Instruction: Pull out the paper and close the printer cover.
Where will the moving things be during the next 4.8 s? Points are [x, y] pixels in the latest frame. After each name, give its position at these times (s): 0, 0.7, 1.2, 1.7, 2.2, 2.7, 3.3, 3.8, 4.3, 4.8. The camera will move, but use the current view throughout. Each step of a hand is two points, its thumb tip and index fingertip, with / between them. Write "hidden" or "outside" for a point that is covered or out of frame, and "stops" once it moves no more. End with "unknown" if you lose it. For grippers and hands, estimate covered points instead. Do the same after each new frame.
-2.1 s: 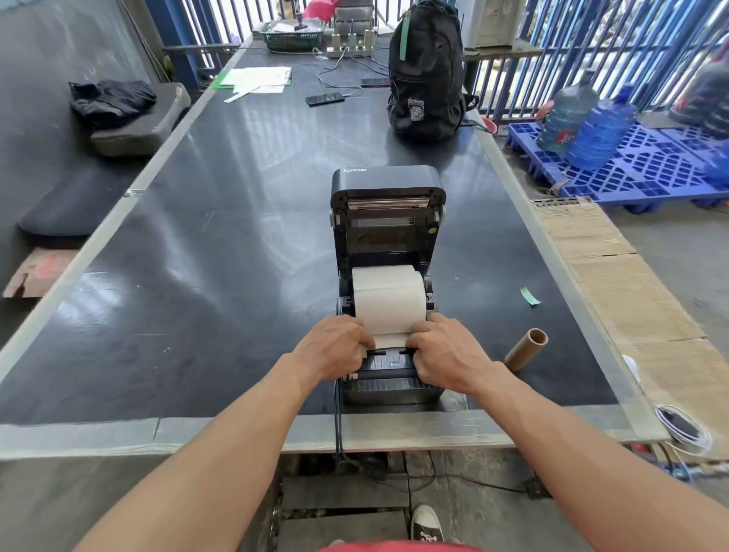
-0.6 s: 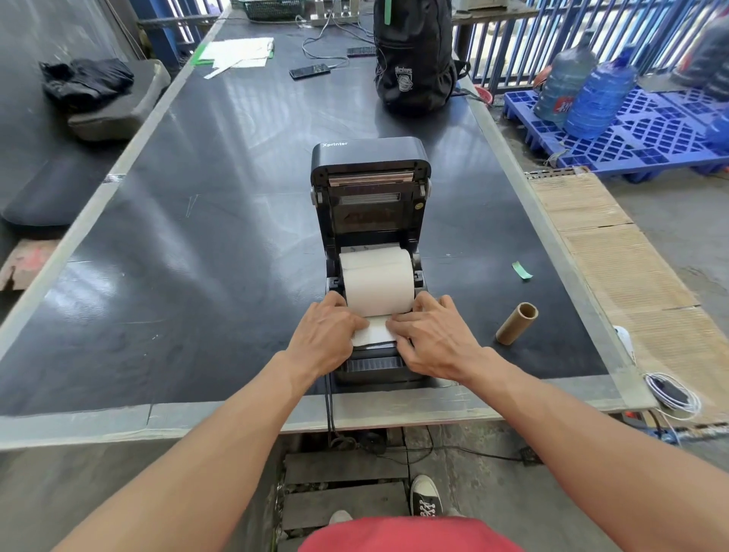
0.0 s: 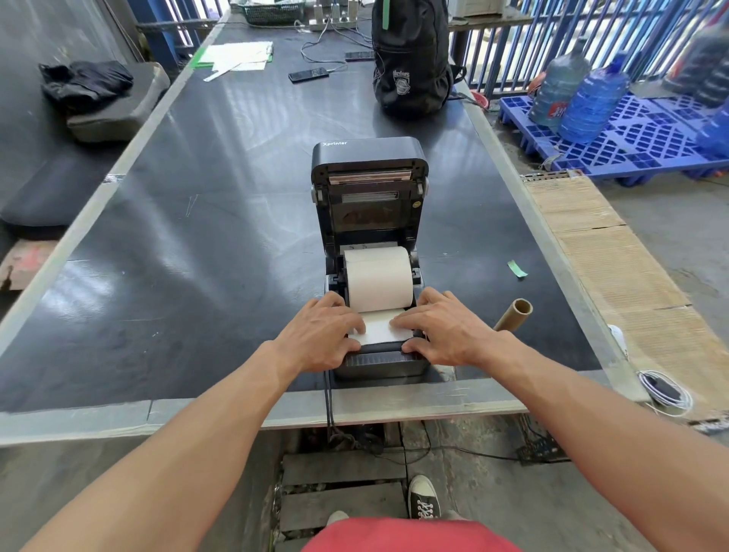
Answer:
white label paper: [379, 312] [380, 311] [380, 313] [379, 317] [379, 316] [379, 328] [382, 334] stops
left hand: [359, 342]/[363, 332] [355, 338]/[361, 330] [361, 351]/[368, 318] [369, 355]/[372, 320] [353, 346]/[349, 352] [355, 367]/[352, 363] [342, 365]/[351, 374] [352, 383]/[352, 383] [323, 376]/[364, 357] [351, 370]/[364, 352]
right hand: [400, 343]/[400, 332] [411, 322]/[411, 331] [399, 351]/[393, 316] [400, 355]/[393, 320] [412, 345]/[414, 350] [420, 359]/[408, 354] [427, 370]/[421, 370] [424, 375]/[420, 374] [446, 375]/[413, 370] [409, 363]/[402, 341]

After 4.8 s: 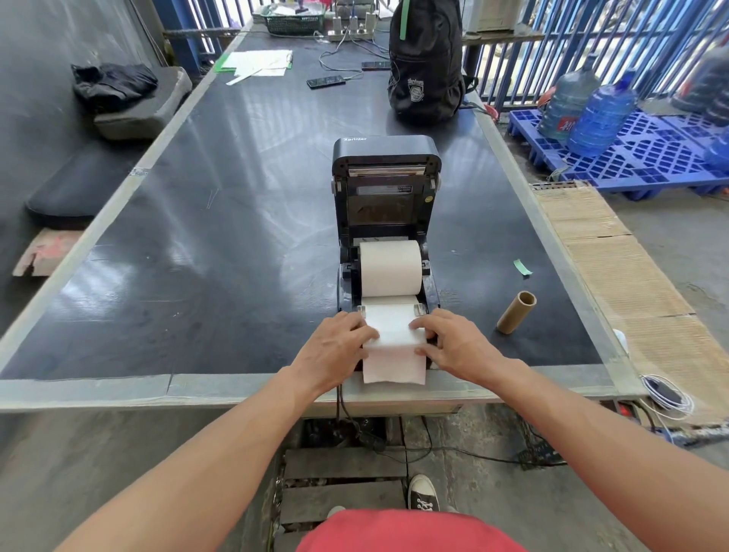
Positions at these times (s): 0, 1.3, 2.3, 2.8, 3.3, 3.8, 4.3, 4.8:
white label paper: [392, 324] [391, 320] [393, 293] [393, 293] [393, 293] [399, 338] [404, 368] [410, 371]
black printer cover: [386, 182] [386, 182] [386, 183] [386, 180] [394, 205] [393, 251] [391, 272] [393, 273]
left hand: [362, 351]/[375, 335] [366, 350]/[370, 331] [347, 185]/[324, 162] [346, 168]/[349, 177] [362, 260]/[332, 214] [400, 342]/[336, 270] [382, 374]/[334, 309] [385, 368]/[329, 291]
right hand: [417, 347]/[410, 327] [415, 350]/[415, 327] [431, 190]/[443, 191] [431, 159]/[427, 184] [441, 212]/[446, 211] [416, 307]/[446, 262] [422, 336]/[447, 284] [416, 339]/[456, 286]

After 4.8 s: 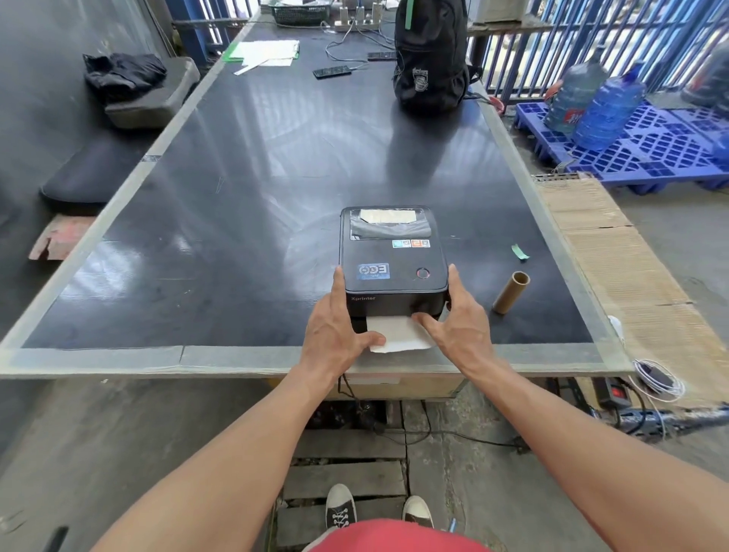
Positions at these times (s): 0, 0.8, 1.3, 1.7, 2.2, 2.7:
left hand: [384, 340]/[332, 266] [370, 311]/[332, 275] [364, 307]/[332, 276] [365, 304]/[334, 274] stops
right hand: [414, 314]/[453, 264] [418, 319]/[451, 268] [427, 310]/[448, 269] [426, 308]/[448, 268] [421, 302]/[449, 267] [423, 302]/[450, 267]

